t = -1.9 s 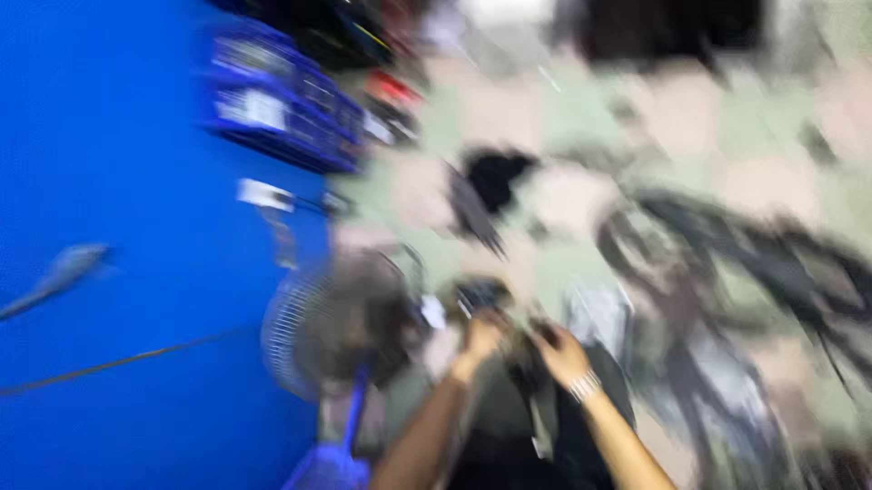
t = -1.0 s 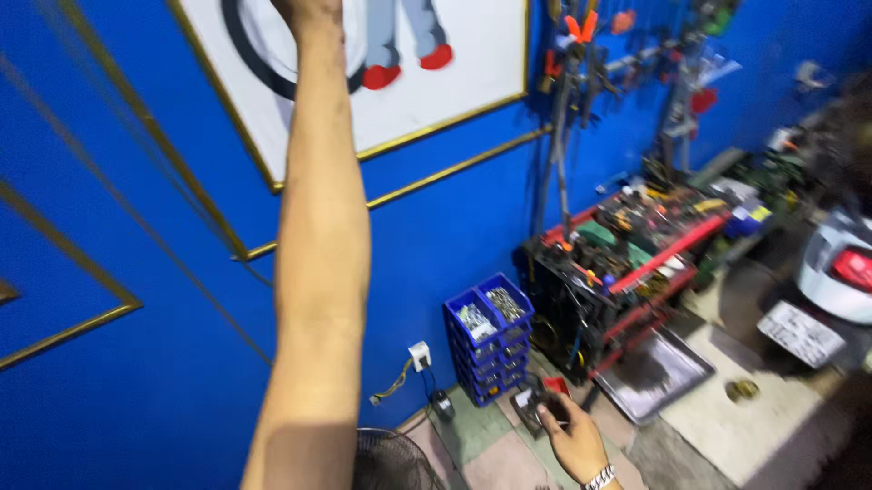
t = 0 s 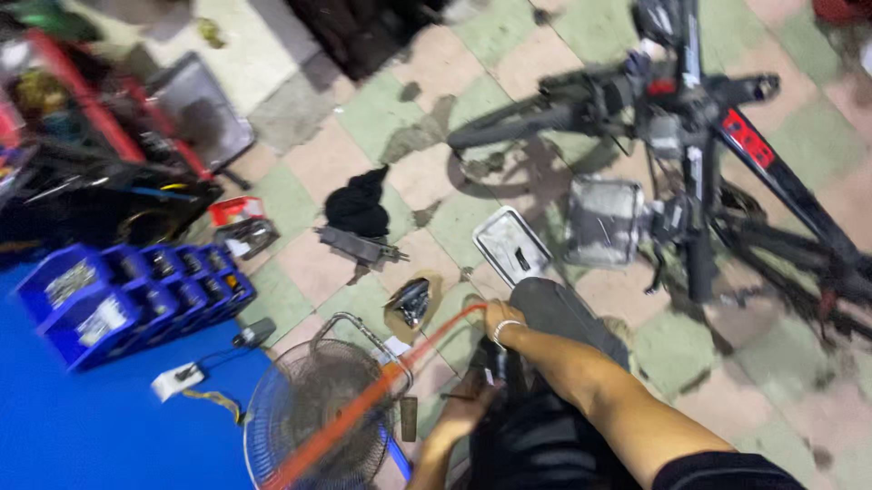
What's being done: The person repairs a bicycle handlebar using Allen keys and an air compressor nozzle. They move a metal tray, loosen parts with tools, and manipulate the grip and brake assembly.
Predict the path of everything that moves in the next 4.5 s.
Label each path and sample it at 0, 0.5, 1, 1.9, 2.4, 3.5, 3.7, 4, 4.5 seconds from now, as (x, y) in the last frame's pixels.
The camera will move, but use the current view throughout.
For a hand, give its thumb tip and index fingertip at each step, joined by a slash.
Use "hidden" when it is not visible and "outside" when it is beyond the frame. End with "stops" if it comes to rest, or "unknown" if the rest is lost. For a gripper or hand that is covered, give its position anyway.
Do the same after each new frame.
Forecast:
metal air blow gun: (496, 362) (666, 380) (841, 398) outside outside outside (861, 148) (842, 138) (825, 142)
orange air hose: (381, 384) (581, 383) (551, 366) (640, 376) (690, 381) (747, 425) (683, 324) (684, 230) (668, 327)
black TX18 bicycle: (763, 163) (763, 163) (763, 163) (763, 163) (763, 163) (748, 139) (758, 144) (767, 153) (772, 156)
left hand: (496, 387)/(488, 366) (594, 371)/(581, 355) (623, 332)/(612, 338) (721, 331)/(696, 342) outside (738, 236)/(700, 245) stops
right hand: (483, 309)/(486, 307) (619, 330)/(625, 333) (759, 374)/(747, 358) outside outside (841, 165)/(848, 183) (824, 171)/(842, 178) (806, 174)/(825, 174) (798, 165)/(819, 167)

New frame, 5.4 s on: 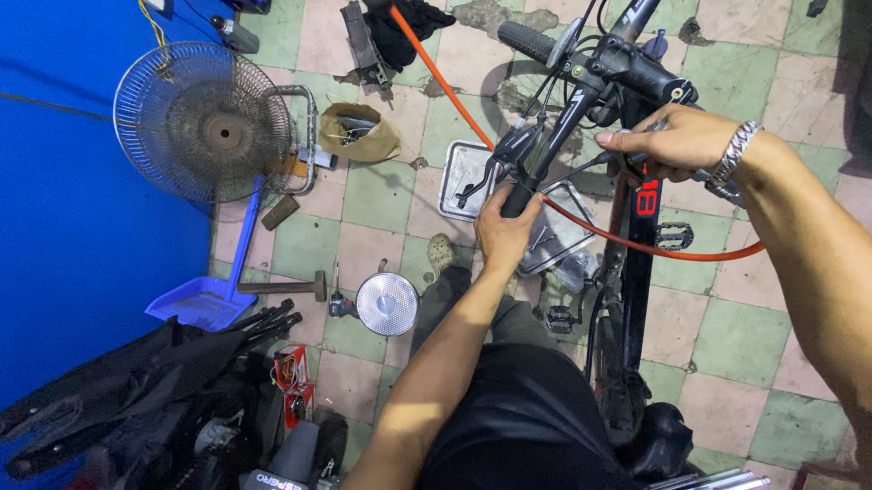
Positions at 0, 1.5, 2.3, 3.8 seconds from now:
metal air blow gun: (638, 144) (631, 136) (622, 127) (634, 131)
orange air hose: (463, 116) (428, 135) (416, 160) (402, 190)
left hand: (540, 196)/(515, 190) (540, 200)/(520, 194) (533, 207)/(519, 206) (523, 231)/(509, 231)
right hand: (600, 140)/(622, 176) (593, 124)/(619, 158) (573, 114)/(604, 144) (585, 119)/(608, 149)

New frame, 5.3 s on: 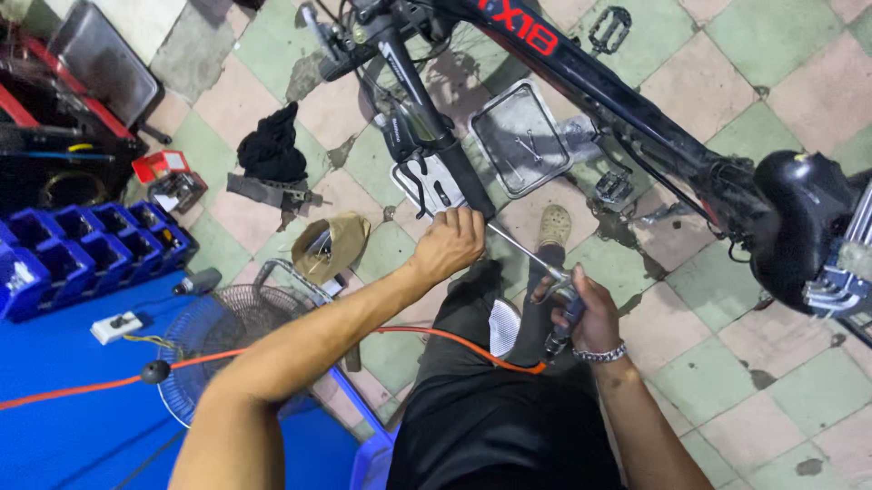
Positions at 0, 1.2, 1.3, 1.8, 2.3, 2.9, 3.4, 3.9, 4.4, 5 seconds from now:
metal air blow gun: (564, 293) (505, 293) (502, 295) (503, 302) (502, 304) (506, 300) (513, 311) (508, 313) (504, 307) (495, 301)
orange air hose: (395, 328) (334, 379) (323, 400) (270, 396) (267, 374) (271, 351) (338, 376) (335, 400) (332, 380) (267, 371)
black rubber handlebar grip: (467, 182) (464, 186) (466, 189) (459, 180) (457, 181) (465, 186) (463, 187) (453, 189) stops
black TX18 bicycle: (559, 57) (569, 56) (569, 59) (567, 61) (568, 64) stops
left hand: (471, 229)/(463, 222) (472, 241)/(465, 231) (478, 241)/(466, 231) (488, 175)/(484, 191) (485, 176)/(478, 195) (489, 227)/(459, 232) (467, 231)/(462, 224) (458, 233)/(453, 224) (462, 239)/(454, 231) (474, 186)/(468, 192)
right hand: (583, 266)/(550, 281) (528, 272)/(498, 281) (524, 273)/(497, 285) (524, 277)/(496, 290) (524, 280)/(493, 286) (530, 278)/(498, 284) (536, 288)/(504, 293) (529, 290)/(498, 299) (524, 282)/(493, 288) (515, 275)/(488, 288)

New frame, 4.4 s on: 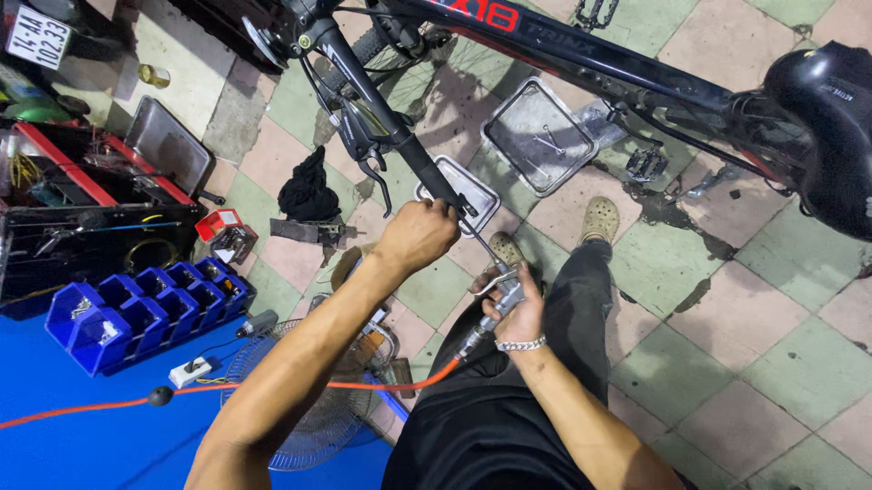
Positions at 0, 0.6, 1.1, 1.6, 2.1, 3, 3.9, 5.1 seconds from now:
orange air hose: (334, 385) (272, 382) (283, 380) (266, 384) (266, 372) (262, 382) (258, 381) (279, 337)
left hand: (449, 226)/(441, 220) (445, 166)/(444, 175) (455, 157)/(454, 177) (454, 164)/(446, 183) (457, 161)/(460, 175) (445, 160)/(462, 179) (463, 189)/(461, 203) (464, 185)/(464, 198)
right hand: (525, 263)/(493, 274) (516, 257)/(488, 275) (523, 256)/(497, 277) (514, 257)/(486, 272) (517, 254)/(493, 276) (519, 258)/(492, 281) (514, 261)/(490, 285) (495, 282)/(483, 271)

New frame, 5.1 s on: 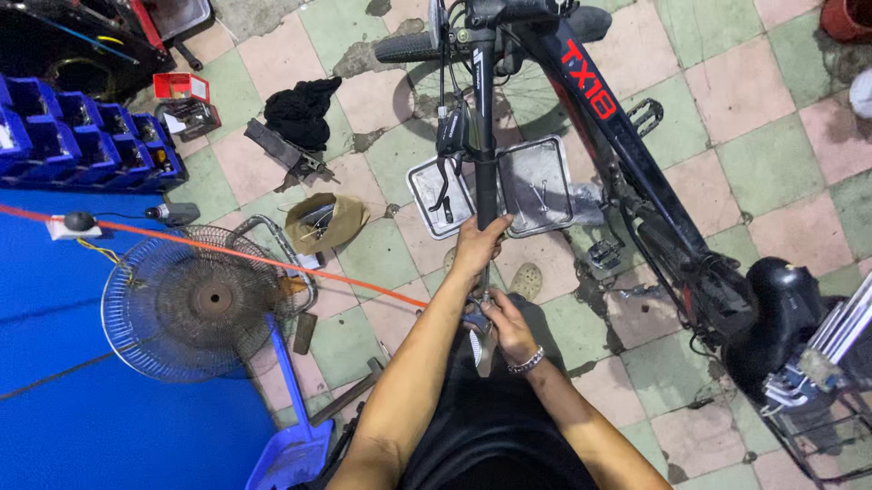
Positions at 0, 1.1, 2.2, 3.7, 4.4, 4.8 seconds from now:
metal air blow gun: (478, 313) (449, 293) (372, 257) stops
orange air hose: (266, 260) (279, 237) (216, 215) stops
black rubber handlebar grip: (486, 193) (503, 219) (492, 209) (494, 205) (497, 209) (488, 218)
left hand: (510, 218)/(502, 228) (443, 262)/(438, 263) (463, 213)/(473, 205) (487, 169)/(492, 171) (475, 178)/(487, 187) (464, 180)/(471, 194)
right hand: (486, 305)/(477, 290) (463, 287)/(467, 266) (495, 173)/(487, 162) (509, 168)/(493, 170) (509, 172)/(508, 178) (495, 178)/(497, 187)

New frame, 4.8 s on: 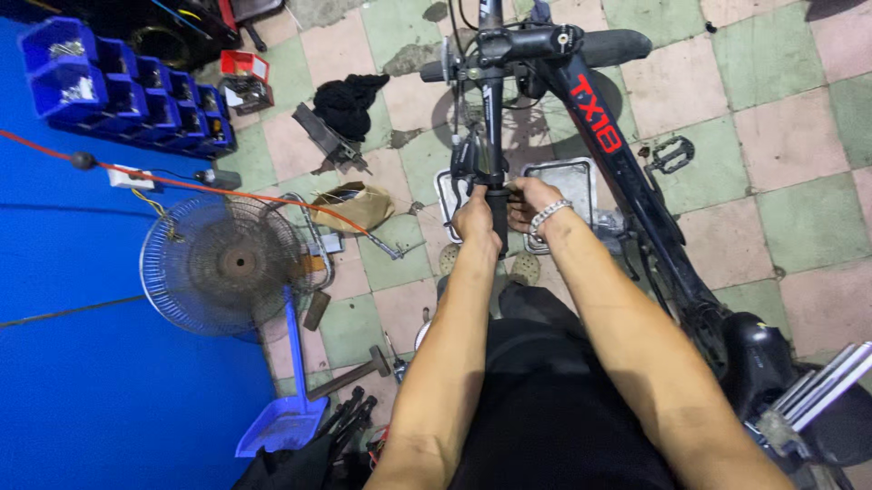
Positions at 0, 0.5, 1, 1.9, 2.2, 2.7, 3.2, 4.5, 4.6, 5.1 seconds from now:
left hand: (478, 180)/(483, 194) (490, 211)/(493, 209) (500, 205)/(492, 179) (512, 182)/(515, 185) (515, 172)/(523, 172) (519, 181)/(529, 192) (527, 201)/(523, 189) (499, 184)/(498, 176) (496, 182)/(499, 178) (491, 180)/(506, 179)
right hand: (510, 182)/(509, 191) (527, 190)/(517, 195) (505, 210)/(519, 177) (516, 234)/(504, 245) (516, 235)/(503, 240) (522, 232)/(506, 238) (518, 238)/(507, 234) (512, 196)/(516, 183) (510, 199)/(514, 186) (514, 180)/(515, 163)

